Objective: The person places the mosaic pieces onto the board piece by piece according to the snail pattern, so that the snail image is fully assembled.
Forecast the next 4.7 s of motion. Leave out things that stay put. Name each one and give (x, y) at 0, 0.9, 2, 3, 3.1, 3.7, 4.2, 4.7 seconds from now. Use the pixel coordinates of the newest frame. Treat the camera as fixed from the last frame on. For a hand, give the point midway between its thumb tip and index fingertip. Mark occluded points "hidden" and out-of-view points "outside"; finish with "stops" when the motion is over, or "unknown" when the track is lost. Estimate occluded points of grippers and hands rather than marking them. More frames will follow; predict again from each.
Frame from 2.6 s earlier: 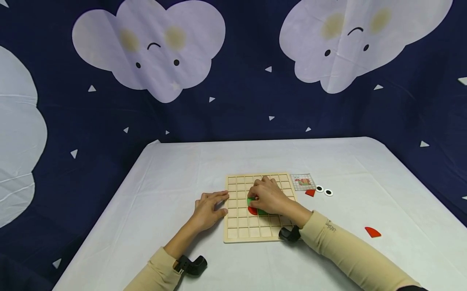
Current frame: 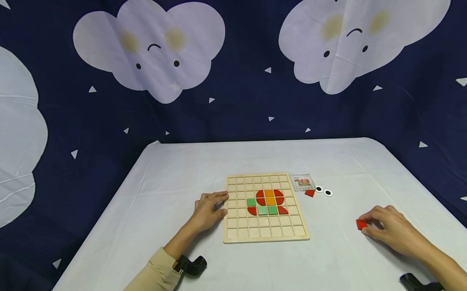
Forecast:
red quarter-circle tile: (362, 225) (279, 196) (250, 194) stops
right hand: (361, 225) (279, 198) (249, 195) (285, 188) (292, 189) (311, 195) (314, 200) (315, 199)

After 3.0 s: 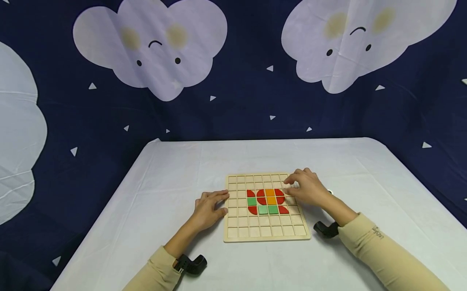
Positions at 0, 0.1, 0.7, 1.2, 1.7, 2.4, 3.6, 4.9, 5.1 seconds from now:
red quarter-circle tile: hidden hidden (311, 192) (311, 198) (311, 198) (291, 194) (243, 194) stops
right hand: (286, 188) (294, 188) (312, 195) (315, 200) (316, 199) (295, 194) (244, 194) (308, 185) (321, 186)

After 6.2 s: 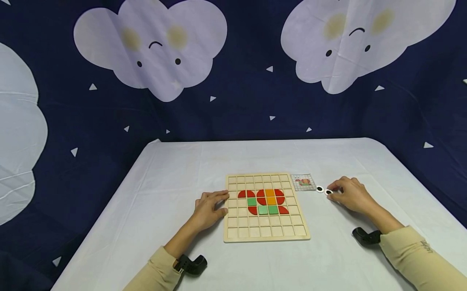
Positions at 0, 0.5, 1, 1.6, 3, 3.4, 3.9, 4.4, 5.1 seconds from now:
round black-and-white eye piece: (328, 192) (311, 188) (272, 186) (250, 183) stops
round black-and-white eye piece: (320, 188) (320, 188) (320, 188) (320, 188) hidden hidden (319, 188) (321, 188) (282, 180)
right hand: (330, 193) (312, 189) (273, 187) (249, 185) (298, 180) (314, 185) (319, 188) (322, 189) (286, 182)

